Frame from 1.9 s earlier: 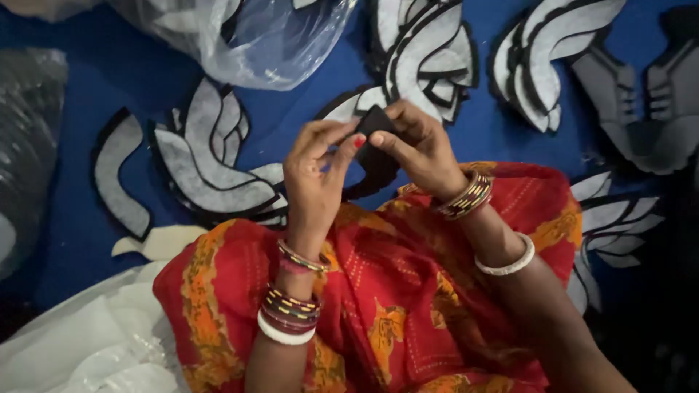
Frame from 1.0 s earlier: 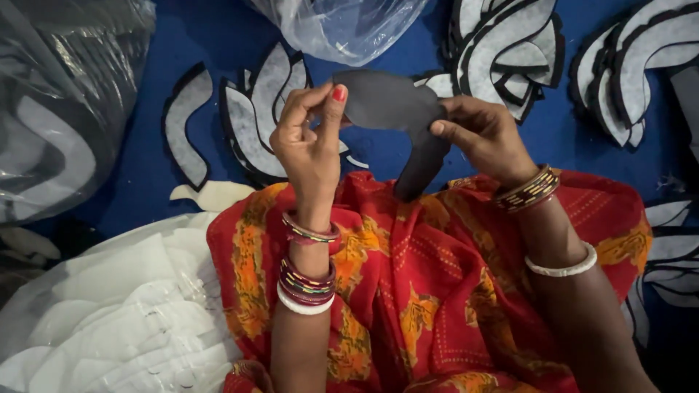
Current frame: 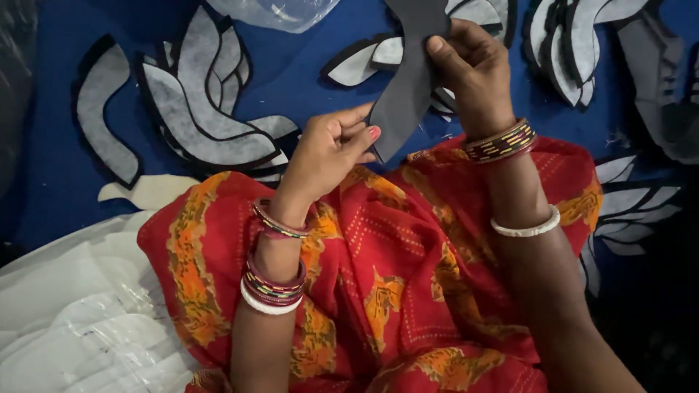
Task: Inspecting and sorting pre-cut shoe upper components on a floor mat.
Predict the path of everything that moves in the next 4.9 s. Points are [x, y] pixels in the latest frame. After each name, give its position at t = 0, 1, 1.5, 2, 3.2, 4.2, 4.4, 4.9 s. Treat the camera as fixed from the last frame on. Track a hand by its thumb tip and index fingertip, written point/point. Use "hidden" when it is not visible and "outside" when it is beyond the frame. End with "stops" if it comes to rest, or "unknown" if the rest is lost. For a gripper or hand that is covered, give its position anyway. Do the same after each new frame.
curved black shoe piece with white lining: [418, 52] [363, 72] [341, 71] [364, 60] [357, 54] [372, 57] stops
left hand: [378, 129]/[385, 98] [349, 95]/[349, 84] [321, 91]/[317, 75] [290, 80]/[286, 55] [270, 70]/[288, 53] [277, 72]/[266, 40] [283, 75]/[270, 42] [290, 76]/[276, 44]
right hand: [436, 42]/[433, 29] [388, 91]/[379, 82] [393, 97]/[395, 80] [419, 77]/[416, 60] [409, 71]/[405, 57] [415, 71]/[409, 56] stops

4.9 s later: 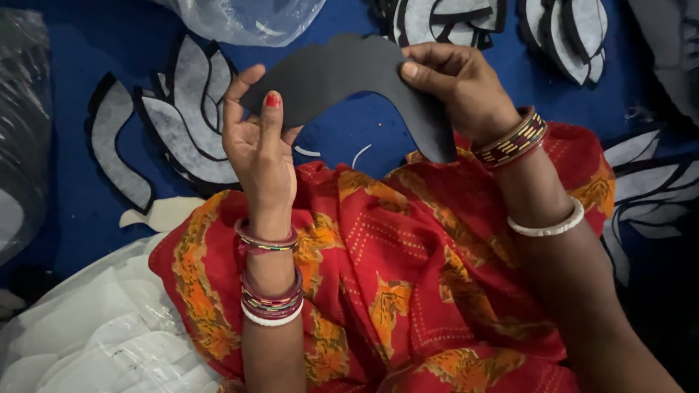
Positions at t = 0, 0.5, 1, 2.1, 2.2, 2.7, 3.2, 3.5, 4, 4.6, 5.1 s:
curved black shoe piece with white lining: [358, 66] [359, 57] [355, 64] [352, 70] [350, 69] [341, 75] [335, 73] [343, 76] [350, 74] [352, 68] [348, 73]
left hand: [275, 100]/[260, 70] [404, 139]/[409, 129] [403, 134]/[403, 131] [356, 105]/[358, 97] [323, 90]/[326, 76] [321, 92]/[322, 81] [261, 94]/[263, 55] [258, 98]/[263, 60] [248, 103]/[259, 60] [263, 97]/[277, 47] [258, 92]/[283, 59]
right hand: [408, 72]/[397, 61] [411, 68]/[398, 56] [407, 69]/[396, 55] [396, 77]/[382, 63] [391, 75]/[376, 64] [383, 84]/[375, 73] [395, 81]/[392, 69] [404, 85]/[402, 72] [408, 82]/[406, 70] [405, 77]/[404, 65] [400, 85]/[396, 77]

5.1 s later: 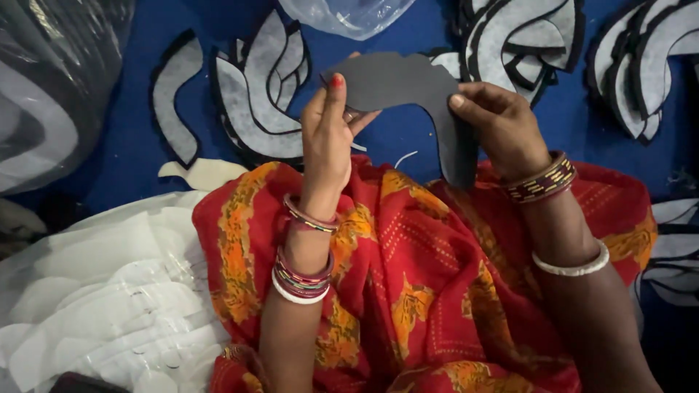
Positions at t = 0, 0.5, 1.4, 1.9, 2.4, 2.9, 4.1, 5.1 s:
curved black shoe piece with white lining: [413, 81] [453, 55] [462, 78] [413, 74] [369, 70] [386, 109] [353, 85] hidden
curved black shoe piece with white lining: hidden hidden hidden [411, 52] [441, 70] outside [662, 32] [662, 32]
curved black shoe piece with white lining: [491, 38] [491, 38] [491, 38] [491, 38] [491, 38] [491, 38] [365, 70] [366, 83]
left hand: [334, 80]/[357, 57] [440, 145]/[445, 147] [447, 152]/[445, 145] [409, 111]/[396, 81] [374, 98]/[371, 136] [366, 87]/[393, 75] [327, 91]/[390, 76] [349, 96]/[375, 56]
right hand: [456, 102]/[453, 94] [476, 80]/[469, 69] [478, 73]/[474, 63] [442, 100]/[449, 87] [427, 149]/[442, 100] [697, 48]/outside [398, 165]/[397, 113] [405, 169]/[396, 124]

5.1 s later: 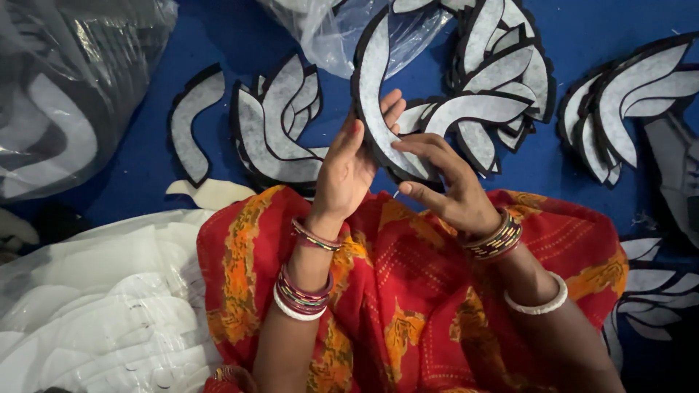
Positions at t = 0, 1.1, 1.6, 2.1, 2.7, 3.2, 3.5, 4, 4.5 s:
curved black shoe piece with white lining: hidden hidden hidden [277, 85] hidden hidden hidden [487, 146] [485, 158]
curved black shoe piece with white lining: [371, 109] [365, 110] [318, 120] [283, 105] [311, 116] [321, 113] [319, 116] hidden hidden
left hand: [354, 121]/[378, 88] [345, 124]/[379, 94] [301, 121]/[333, 92] [295, 124]/[304, 76] [297, 122]/[324, 81] [307, 113]/[326, 88] [308, 120]/[334, 91] [461, 194]/[489, 143] [464, 207]/[497, 158]
right hand: [402, 190]/[395, 149] [396, 193]/[387, 151] [396, 180]/[392, 142] [405, 188]/[398, 178] [402, 165]/[395, 162] [395, 168]/[380, 156] [390, 174]/[378, 159] [545, 105]/[514, 66] [537, 119]/[507, 80]

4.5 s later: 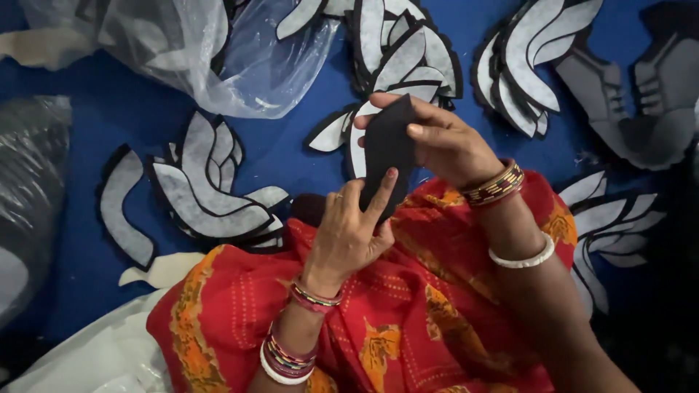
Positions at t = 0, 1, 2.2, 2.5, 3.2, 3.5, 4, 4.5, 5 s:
curved black shoe piece with white lining: [382, 175] [371, 173] [374, 171] [368, 167] [363, 170] [365, 167] [370, 164] [365, 165] [363, 172]
left hand: [386, 221]/[392, 171] [374, 204]/[381, 158] [371, 194]/[355, 156] [361, 195]/[344, 157] [355, 194]/[345, 160] [354, 195]/[346, 157] [354, 193]/[347, 157] [354, 192]/[346, 156] [355, 192]/[338, 154]
right hand: [408, 129]/[375, 98] [380, 115]/[372, 109] [394, 104]/[384, 92] [392, 106]/[384, 95] [398, 105]/[387, 91] [397, 109]/[384, 91] [402, 108]/[385, 96] [402, 102]/[383, 88] [403, 99]/[383, 85]

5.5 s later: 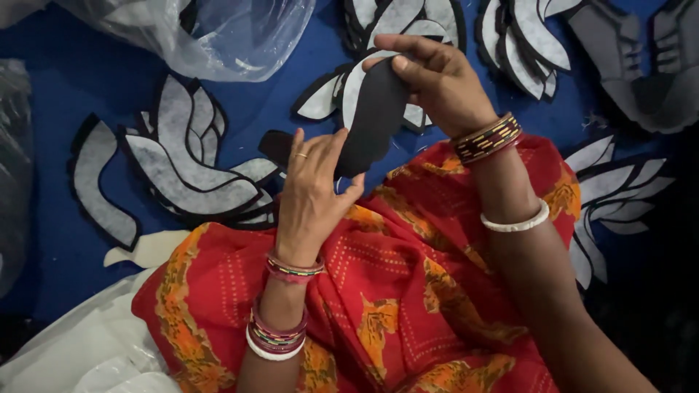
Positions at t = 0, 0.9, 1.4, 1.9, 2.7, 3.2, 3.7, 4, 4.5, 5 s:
curved black shoe piece with white lining: [360, 147] hidden hidden hidden [279, 109] [258, 126] [263, 128] [290, 123] hidden hidden
curved black shoe piece with white lining: hidden [226, 121] [195, 115] [189, 135] [51, 189] [108, 206] stops
curved black shoe piece with white lining: [356, 79] [356, 79] [356, 79] [356, 79] [356, 79] [356, 79] [374, 23] [303, 89] [296, 104] [297, 112]
left hand: [357, 174]/[343, 128] [227, 140]/[249, 89] [181, 141]/[196, 91] [171, 148]/[177, 102] [259, 144]/[295, 111] [228, 139]/[258, 106] [230, 144]/[268, 111] [267, 130]/[298, 109] [269, 132]/[313, 107] [270, 133]/[316, 108]
right hand: [400, 62]/[379, 39] [336, 114]/[309, 114] [329, 168]/[319, 123] [319, 167]/[316, 124] [216, 185]/[213, 152] [377, 115]/[396, 112] [376, 97]/[381, 86] [345, 148]/[336, 115] [339, 161]/[323, 131] [340, 166]/[320, 137]

